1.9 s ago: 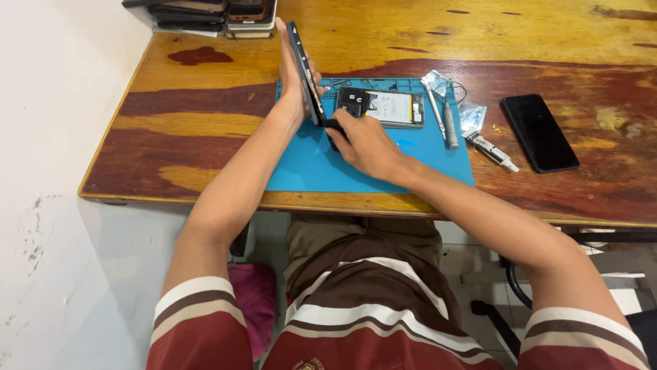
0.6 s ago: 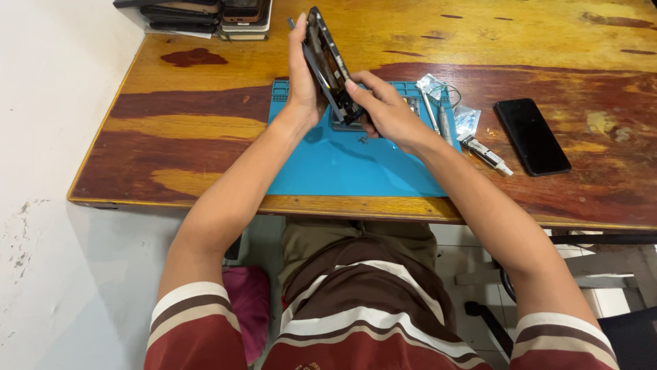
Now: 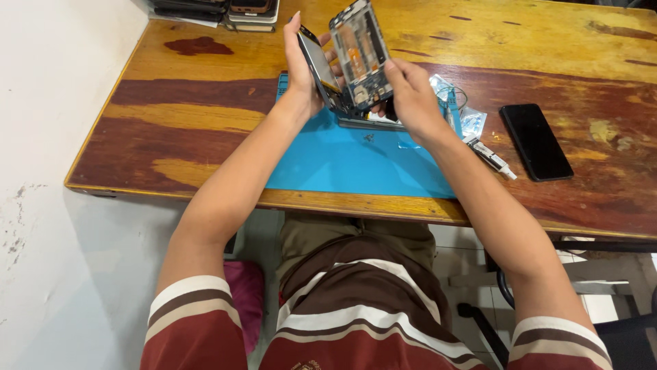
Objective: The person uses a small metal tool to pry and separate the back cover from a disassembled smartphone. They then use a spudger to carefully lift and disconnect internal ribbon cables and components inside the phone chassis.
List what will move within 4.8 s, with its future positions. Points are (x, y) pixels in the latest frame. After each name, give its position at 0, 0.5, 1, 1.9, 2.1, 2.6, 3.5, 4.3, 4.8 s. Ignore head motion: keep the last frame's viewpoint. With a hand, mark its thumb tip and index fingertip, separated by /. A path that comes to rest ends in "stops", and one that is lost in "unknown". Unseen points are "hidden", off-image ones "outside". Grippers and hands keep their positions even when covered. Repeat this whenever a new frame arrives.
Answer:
phone chassis with orange ribbon cables: (361, 56) (365, 52) (352, 76) (368, 72) (355, 55) (342, 68) (336, 83) (339, 82) (342, 81)
black phone back cover with battery: (320, 70) (293, 92) (302, 123) (302, 133) stops
thin metal spudger: (438, 116) (438, 116) (438, 116) (438, 116) (438, 117) (438, 103) (371, 147) (371, 92) (373, 93)
small black pry card: (391, 108) (397, 104) (399, 109) (451, 66) (448, 90) (446, 77) (383, 146) stops
left hand: (294, 14)/(338, 25) (325, 58)/(281, 45) (332, 92)/(297, 79) (360, 63)/(394, 71) (345, 35)/(381, 41) (322, 19)/(356, 6) (327, 30)/(359, 30) (333, 75)/(360, 55) (333, 77)/(362, 62)
right hand: (386, 61)/(367, 74) (395, 57)/(375, 68) (390, 66)/(378, 75) (434, 67)/(439, 68) (439, 108)/(449, 97) (433, 98)/(440, 90) (371, 144)/(361, 143) (357, 95)/(346, 103) (353, 108)/(347, 106)

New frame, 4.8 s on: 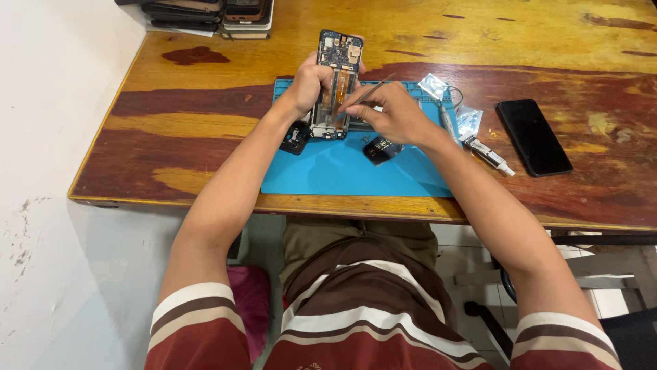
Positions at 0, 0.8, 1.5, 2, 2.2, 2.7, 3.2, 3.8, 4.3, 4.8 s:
thin metal spudger: (364, 96) (361, 93) (355, 96) (353, 94) (351, 94) (349, 94) (350, 95) (356, 89) stops

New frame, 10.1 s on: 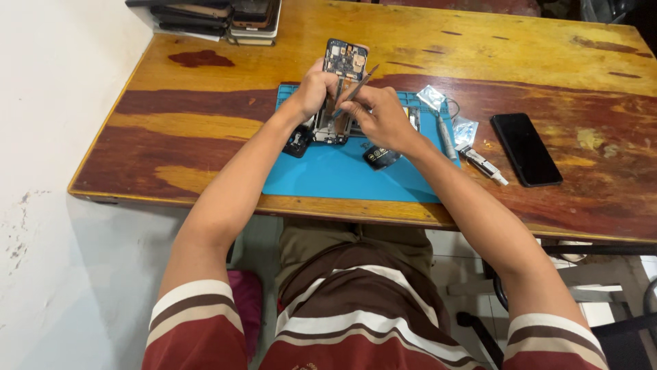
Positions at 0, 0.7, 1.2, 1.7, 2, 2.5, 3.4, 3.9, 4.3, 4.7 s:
thin metal spudger: (355, 91) (354, 95) (354, 92) (357, 90) (383, 74) (389, 75) (367, 85) (409, 59) (483, 88) (481, 86)
left hand: (337, 80)/(353, 67) (339, 78)/(355, 65) (337, 80)/(352, 66) (337, 78)/(351, 67) (337, 77)/(355, 67) (335, 55)/(364, 68) (340, 70)/(355, 71) (336, 80)/(360, 62) (334, 84)/(362, 62) (335, 84)/(364, 55)
right hand: (340, 105)/(339, 102) (342, 107)/(342, 107) (341, 105)/(341, 102) (344, 103)/(343, 100) (363, 83)/(359, 84) (367, 79)/(360, 82) (362, 82)/(346, 82) (393, 71)/(385, 89) (464, 124)/(489, 119) (471, 124)/(482, 107)

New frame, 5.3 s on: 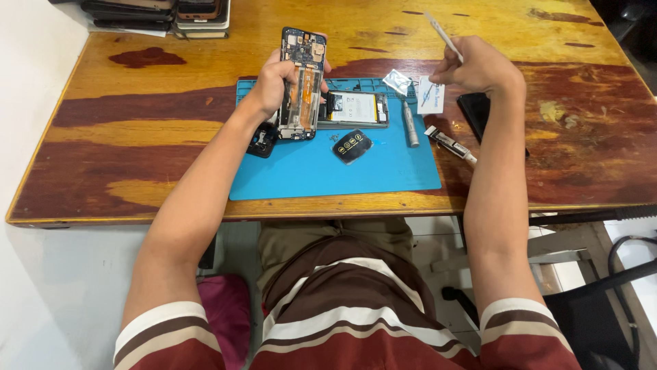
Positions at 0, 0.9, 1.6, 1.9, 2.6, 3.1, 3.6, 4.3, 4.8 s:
thin metal spudger: (449, 43) (348, 76) (336, 77) (338, 75) (343, 69) (343, 68) (337, 75) (344, 66) (342, 69)
left hand: (296, 75)/(322, 56) (293, 66)/(314, 56) (294, 63)/(318, 57) (291, 76)/(315, 53) (295, 79)/(316, 38) (291, 76)/(311, 26) (292, 58)/(314, 34) (297, 81)/(308, 71) (291, 90)/(304, 45)
right hand: (436, 76)/(448, 65) (330, 79)/(320, 75) (324, 78)/(311, 75) (323, 77)/(313, 71) (329, 70)/(317, 66) (328, 70)/(316, 68) (321, 77)/(310, 74) (328, 66)/(318, 66) (325, 71)/(313, 68)

